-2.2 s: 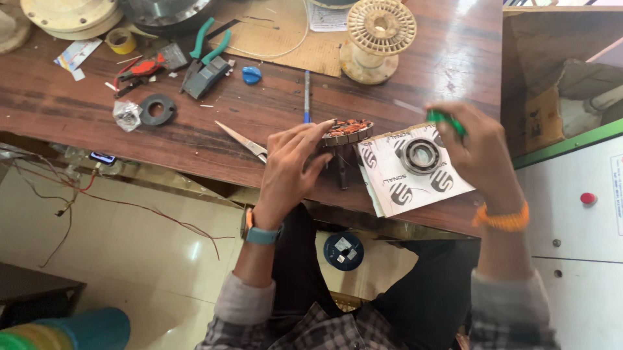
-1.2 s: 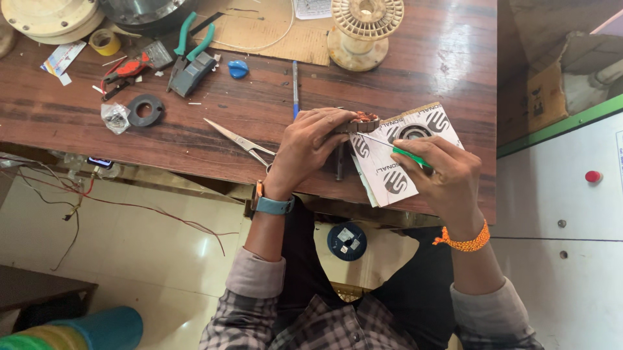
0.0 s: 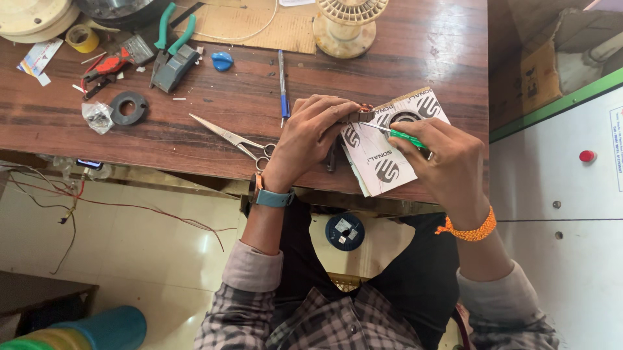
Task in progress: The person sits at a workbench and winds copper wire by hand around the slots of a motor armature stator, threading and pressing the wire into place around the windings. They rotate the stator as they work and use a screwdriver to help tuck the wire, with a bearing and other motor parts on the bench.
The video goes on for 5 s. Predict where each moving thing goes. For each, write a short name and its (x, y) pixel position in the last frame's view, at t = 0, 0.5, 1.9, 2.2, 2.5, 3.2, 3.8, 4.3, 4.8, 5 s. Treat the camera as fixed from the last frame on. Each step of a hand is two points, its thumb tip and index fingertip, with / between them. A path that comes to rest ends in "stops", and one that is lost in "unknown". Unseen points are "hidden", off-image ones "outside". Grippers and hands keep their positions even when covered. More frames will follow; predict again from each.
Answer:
copper-wound motor stator with shaft: (352, 115) (354, 114) (356, 113) (355, 112) (353, 112) (354, 112) (351, 107) (338, 95) (335, 84) (336, 84)
green-handled screwdriver: (397, 134) (398, 141) (401, 128) (395, 128) (388, 134) (379, 142) (399, 121) (430, 91) (386, 56) (382, 50)
left hand: (346, 126)/(356, 104) (348, 124)/(360, 103) (345, 125)/(358, 102) (344, 125)/(358, 101) (343, 126)/(356, 100) (346, 123)/(354, 101) (336, 123)/(350, 95) (331, 103)/(338, 70) (327, 78)/(334, 54) (327, 79)/(334, 54)
right hand: (393, 140)/(397, 125) (394, 146)/(401, 132) (391, 133)/(395, 117) (384, 130)/(393, 115) (379, 136)/(389, 125) (365, 146)/(374, 131) (387, 130)/(398, 102) (408, 103)/(417, 85) (366, 60)/(380, 47) (363, 53)/(376, 42)

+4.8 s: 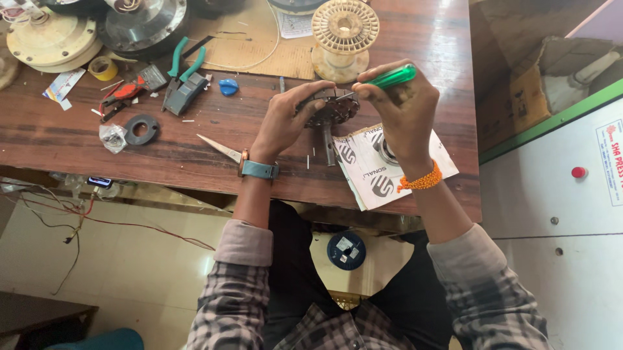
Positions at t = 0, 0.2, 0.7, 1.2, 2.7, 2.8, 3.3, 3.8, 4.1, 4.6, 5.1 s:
copper-wound motor stator with shaft: (332, 107) (333, 108) (335, 109) (337, 107) (339, 111) (339, 112) (332, 111) (325, 131) (310, 134) (320, 125) (318, 125)
green-handled screwdriver: (376, 83) (373, 77) (372, 64) (374, 59) (362, 91) (356, 104) (441, 128) (389, 103) stops
left hand: (325, 102)/(330, 80) (325, 103)/(331, 81) (326, 100)/(333, 78) (328, 92)/(336, 73) (330, 102)/(337, 78) (330, 104)/(337, 81) (321, 105)/(324, 77) (320, 140)/(334, 90) (309, 142)/(316, 94) (322, 131)/(305, 66) (365, 263)/(360, 229)
right hand: (358, 86)/(370, 75) (356, 80)/(367, 71) (359, 63)/(368, 57) (364, 60)/(371, 55) (357, 97)/(363, 88) (351, 108)/(359, 99) (434, 129)/(439, 118) (434, 124)/(428, 125) (438, 160)/(431, 165) (381, 208)/(384, 201) (393, 213)/(399, 209)

